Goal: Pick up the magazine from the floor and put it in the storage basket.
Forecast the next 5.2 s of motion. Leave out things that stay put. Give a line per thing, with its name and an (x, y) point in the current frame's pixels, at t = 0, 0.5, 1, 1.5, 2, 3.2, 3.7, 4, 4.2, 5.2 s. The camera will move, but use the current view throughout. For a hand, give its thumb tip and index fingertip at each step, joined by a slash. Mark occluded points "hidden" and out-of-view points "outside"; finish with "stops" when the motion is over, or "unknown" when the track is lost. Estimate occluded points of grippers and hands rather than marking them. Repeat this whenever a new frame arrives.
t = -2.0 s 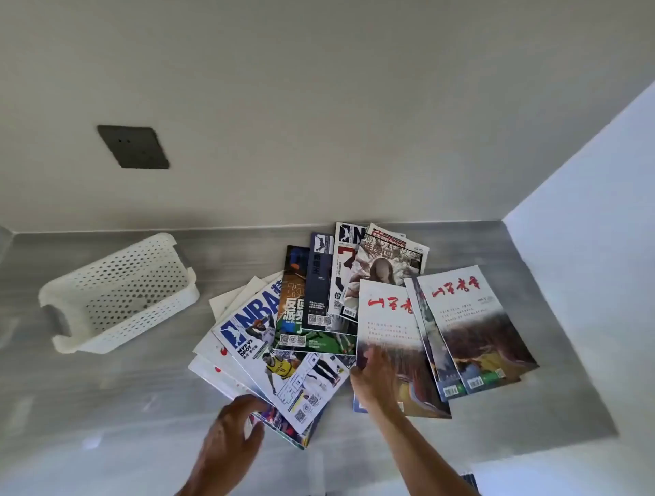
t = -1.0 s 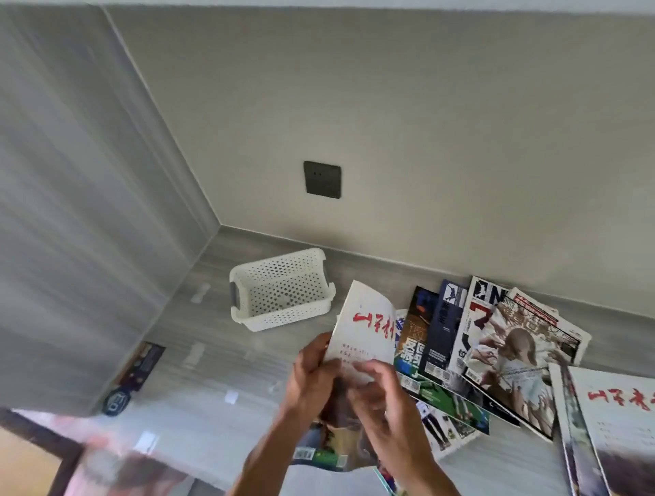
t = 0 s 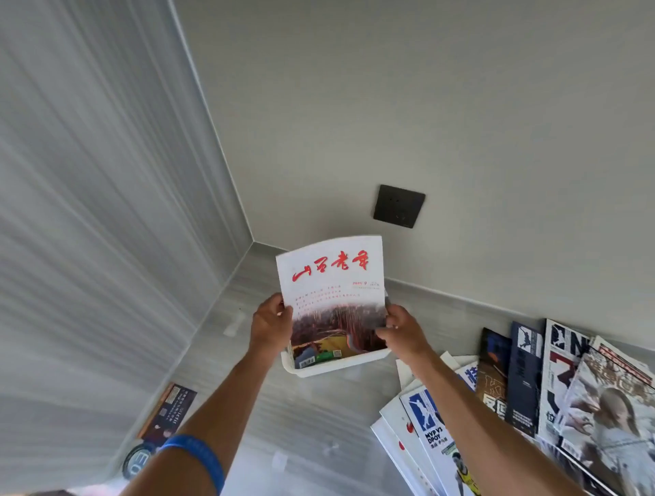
white magazine with red calligraphy title: outside outside outside outside outside (358, 304) (349, 314) (344, 304) stops
left hand: (288, 308)/(295, 300) (299, 366)/(297, 346) (441, 412)/(441, 371) outside outside (292, 322)/(301, 306) (303, 323)/(301, 317) (372, 367)/(369, 340) (487, 432)/(483, 396) outside
right hand: (376, 332)/(374, 313) (393, 380)/(386, 361) (518, 454)/(511, 421) outside outside (404, 329)/(402, 323) (385, 355)/(398, 323) (446, 439)/(450, 407) outside outside

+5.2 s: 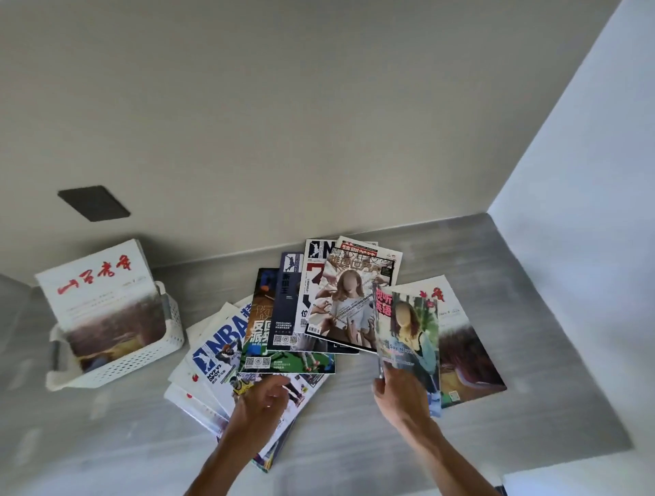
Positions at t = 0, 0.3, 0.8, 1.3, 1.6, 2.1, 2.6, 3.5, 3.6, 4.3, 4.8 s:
colorful magazine with woman and pink title: (408, 346) (292, 349) (153, 376) (91, 300) (86, 288) (116, 310) stops
white magazine with red calligraphy title: (461, 340) (461, 340) (461, 340) (461, 340) (461, 340) (461, 340) (461, 340) (446, 347) (422, 349) (202, 357) (88, 365)
left hand: (283, 396)/(295, 386) (269, 363)/(261, 352) (86, 382)/(98, 382) (2, 337)/outside (6, 323)/(3, 313) (84, 352)/(82, 319) (257, 364)/(263, 334) (290, 381)/(300, 357) (298, 377)/(307, 363) (146, 373)/(152, 352) (3, 386)/outside
right hand: (379, 373)/(382, 373) (268, 404)/(272, 409) (165, 387)/(201, 347) (102, 303)/(99, 298) (81, 304)/(73, 284) (186, 372)/(190, 355) (358, 391)/(369, 367) (419, 364)/(418, 369) (404, 358)/(403, 369) (185, 413)/(189, 384) (125, 371)/(126, 369)

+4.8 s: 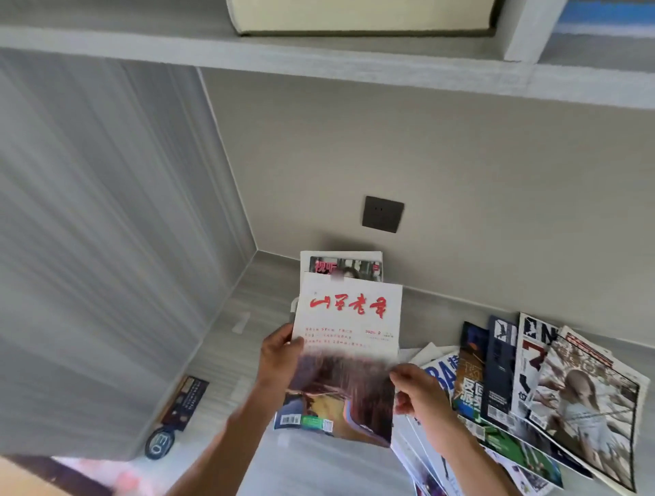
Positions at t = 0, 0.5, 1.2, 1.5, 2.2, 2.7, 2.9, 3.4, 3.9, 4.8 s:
white magazine with red calligraphy title: (343, 356) (338, 284) (340, 304) stops
black-bordered magazine with girl and reaching hands: (583, 411) (583, 411) (583, 411) (583, 411) (591, 419) (508, 469) (491, 457) (383, 341) (342, 295) (371, 324)
left hand: (303, 348)/(312, 327) (301, 289)/(303, 281) (339, 378)/(346, 350) (410, 406)/(417, 375) (441, 435)/(461, 431) (486, 455)/(485, 444) (483, 459)/(480, 440) (344, 358)/(349, 341) (308, 304)/(315, 294) (451, 449)/(450, 415)
right hand: (391, 383)/(390, 381) (382, 302)/(380, 297) (418, 418)/(416, 385) (542, 440)/(541, 422) (593, 474)/(583, 472) outside (519, 485)/(514, 445) (425, 348)/(421, 345) (370, 303)/(369, 285) (548, 450)/(563, 405)

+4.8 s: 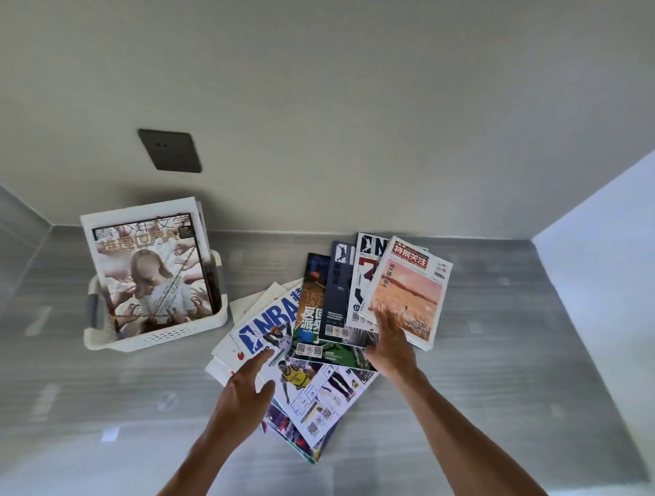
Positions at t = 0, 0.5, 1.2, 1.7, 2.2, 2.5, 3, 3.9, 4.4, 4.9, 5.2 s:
magazine with red title and pink field cover: (407, 291) (406, 293) (351, 377) (282, 355) (135, 252) (136, 275) (154, 274) (154, 274) (154, 274) (154, 274) hidden
magazine with red title and blue-red sky cover: hidden hidden (394, 303) (394, 303) (394, 303) (394, 303) (394, 303) (326, 382) (295, 389) (154, 251) (157, 273)
left hand: (269, 382)/(272, 349) (307, 391)/(306, 359) (325, 405)/(317, 388) (232, 377)/(228, 356) (66, 292)/(66, 276) (74, 295)/(48, 276) (233, 343)/(224, 309) (308, 402)/(293, 371) (250, 400)/(253, 382) (63, 275)/(60, 256) (76, 290)/(63, 271)
right hand: (368, 348)/(379, 306) (386, 358)/(381, 312) (389, 414)/(384, 390) (317, 382)/(312, 376) (180, 277)/(165, 259) (199, 293)/(195, 271) (339, 347)/(340, 324) (371, 407)/(371, 386) (308, 413)/(308, 397) (174, 265)/(162, 255) (198, 284)/(215, 264)

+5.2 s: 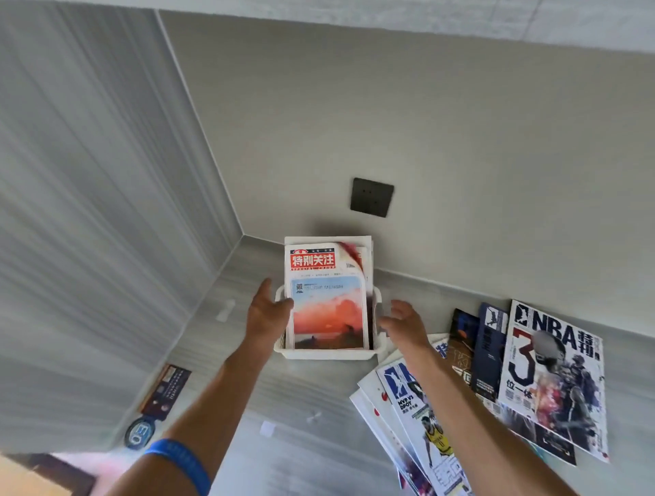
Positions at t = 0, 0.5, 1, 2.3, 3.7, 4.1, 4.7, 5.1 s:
white NBA magazine with large 3: (555, 376) (555, 376) (550, 383) (471, 438) (326, 290) (328, 301) (326, 315) (329, 309)
white perforated plastic basket: (327, 354) (327, 354) (327, 354) (327, 354) (327, 354) (335, 360) (300, 332) (300, 332)
left hand: (290, 301)/(280, 282) (400, 398)/(395, 362) (472, 445)/(469, 408) (436, 433)/(436, 416) (284, 317)/(285, 303) (306, 357)/(308, 356) (293, 307)/(286, 286) (298, 297)/(290, 277)
right hand: (377, 320)/(388, 303) (484, 428)/(485, 411) (509, 443)/(515, 404) (509, 466)/(505, 448) (366, 335)/(371, 310) (379, 381)/(368, 356) (360, 310)/(380, 286) (356, 284)/(359, 270)

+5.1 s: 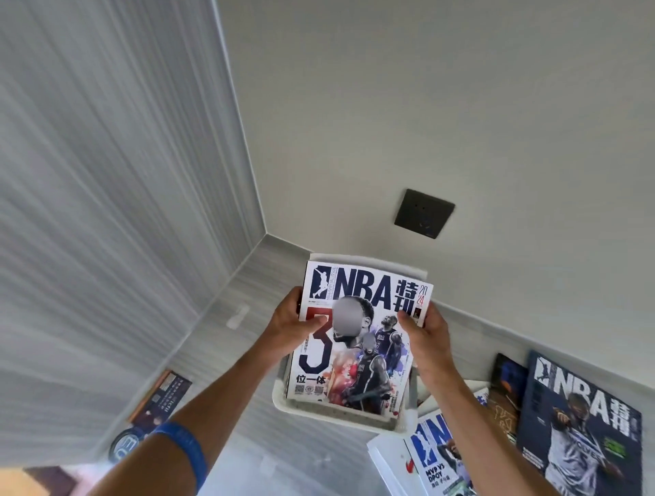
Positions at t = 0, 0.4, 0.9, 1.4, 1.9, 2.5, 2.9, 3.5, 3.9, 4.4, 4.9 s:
white NBA magazine with large 3: (358, 341) (355, 348) (353, 346) (362, 329) (385, 293) stops
navy NBA magazine with Wolves player: (583, 430) (583, 430) (583, 430) (583, 430) (583, 430) (583, 430) (583, 430) outside outside (407, 341) (379, 290)
white perforated plastic basket: (340, 419) (340, 419) (340, 419) (340, 419) (355, 390) (368, 358) stops
left hand: (323, 321)/(318, 297) (325, 325)/(316, 295) (316, 338)/(315, 311) (319, 320)/(313, 300) (305, 336)/(319, 305) (338, 343)/(328, 305) (438, 476)/(453, 454) outside outside/(496, 485) (348, 353)/(352, 338) (351, 355)/(342, 323)
right hand: (394, 316)/(399, 299) (398, 322)/(403, 297) (387, 336)/(393, 319) (397, 330)/(405, 314) (404, 353)/(415, 320) (444, 377)/(448, 341) outside/(544, 481) outside outside (468, 384)/(469, 378) (442, 391)/(445, 367)

